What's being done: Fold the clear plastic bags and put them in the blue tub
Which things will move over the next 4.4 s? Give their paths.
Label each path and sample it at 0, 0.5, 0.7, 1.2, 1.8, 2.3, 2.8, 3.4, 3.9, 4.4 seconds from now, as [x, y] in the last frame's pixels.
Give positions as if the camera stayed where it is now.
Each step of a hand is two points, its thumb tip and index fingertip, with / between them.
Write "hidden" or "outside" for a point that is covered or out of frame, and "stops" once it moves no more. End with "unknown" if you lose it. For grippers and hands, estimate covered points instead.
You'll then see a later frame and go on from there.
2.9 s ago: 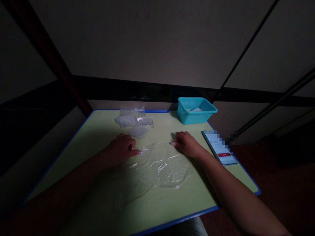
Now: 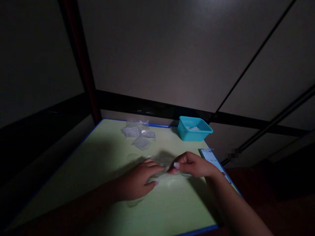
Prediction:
clear plastic bag: [157, 172] [160, 171] [161, 170] [159, 170] [155, 169] [155, 168] [152, 167] [152, 165] [158, 165] [162, 166]
left hand: [155, 183]/[168, 171] [156, 176]/[164, 164] [158, 182]/[163, 176] [157, 181]/[158, 179] [151, 191]/[147, 181] [149, 171]/[142, 177] [149, 152]/[144, 167] [146, 160]/[139, 164] [158, 163]/[154, 160] [161, 161]/[157, 165]
right hand: [174, 164]/[171, 175] [172, 161]/[167, 167] [170, 162]/[165, 162] [167, 164]/[165, 161] [166, 164]/[167, 166] [166, 164]/[166, 166] [167, 164]/[166, 165] [167, 161]/[165, 162] [165, 160]/[164, 161] [175, 162]/[175, 162]

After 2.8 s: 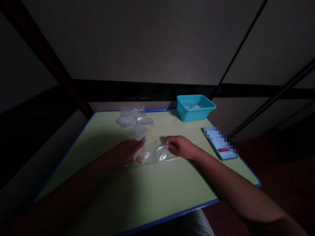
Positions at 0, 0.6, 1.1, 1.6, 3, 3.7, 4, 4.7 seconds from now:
clear plastic bag: [152, 153] [152, 152] [158, 151] [163, 150] [164, 150] [163, 146] [165, 149] [159, 150]
left hand: [146, 140]/[144, 154] [144, 148]/[138, 152] [157, 148]/[154, 146] [161, 146]/[157, 150] [160, 145]/[160, 142] [164, 151]/[170, 148] [165, 150]/[171, 147] [154, 154]/[153, 147]
right hand: [167, 148]/[167, 150] [167, 146]/[166, 147] [165, 145]/[165, 146] [177, 146]/[176, 145] [180, 141]/[181, 141] [171, 137]/[169, 127] [167, 167]/[168, 145] [168, 147]/[168, 132]

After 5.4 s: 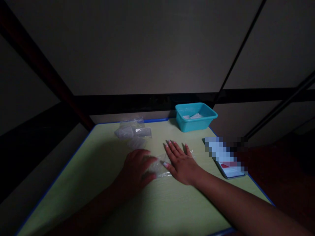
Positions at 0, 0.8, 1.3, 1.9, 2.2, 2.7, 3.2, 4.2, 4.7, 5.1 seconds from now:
clear plastic bag: [157, 166] [154, 167] [154, 168] [155, 169] [155, 170] [156, 170] [159, 168] [168, 167] [166, 170] [165, 169]
left hand: [154, 174]/[155, 161] [144, 175]/[142, 163] [144, 180]/[139, 179] [141, 177]/[136, 183] [143, 185]/[138, 185] [139, 182]/[136, 190] [150, 212]/[161, 179] [157, 207]/[167, 182] [158, 206]/[166, 183] [158, 203]/[167, 181]
right hand: [164, 164]/[166, 145] [163, 164]/[165, 145] [164, 165]/[166, 146] [168, 166]/[166, 148] [169, 166]/[166, 148] [169, 167]/[166, 148] [163, 174]/[162, 152] [187, 159]/[191, 156] [182, 155]/[187, 155] [177, 154]/[181, 155]

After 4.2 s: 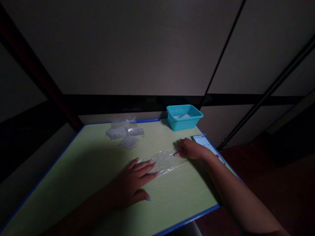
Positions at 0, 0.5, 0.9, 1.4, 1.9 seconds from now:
clear plastic bag: [160, 163] [158, 165] [157, 163] [149, 171] [138, 174]
left hand: [150, 200]/[159, 176] [150, 199]/[158, 177] [151, 196]/[159, 175] [152, 199]/[161, 177] [124, 156]/[138, 168]
right hand: [178, 155]/[180, 153] [172, 151]/[177, 151] [168, 149]/[172, 150] [144, 158]/[148, 158] [156, 164]/[157, 155]

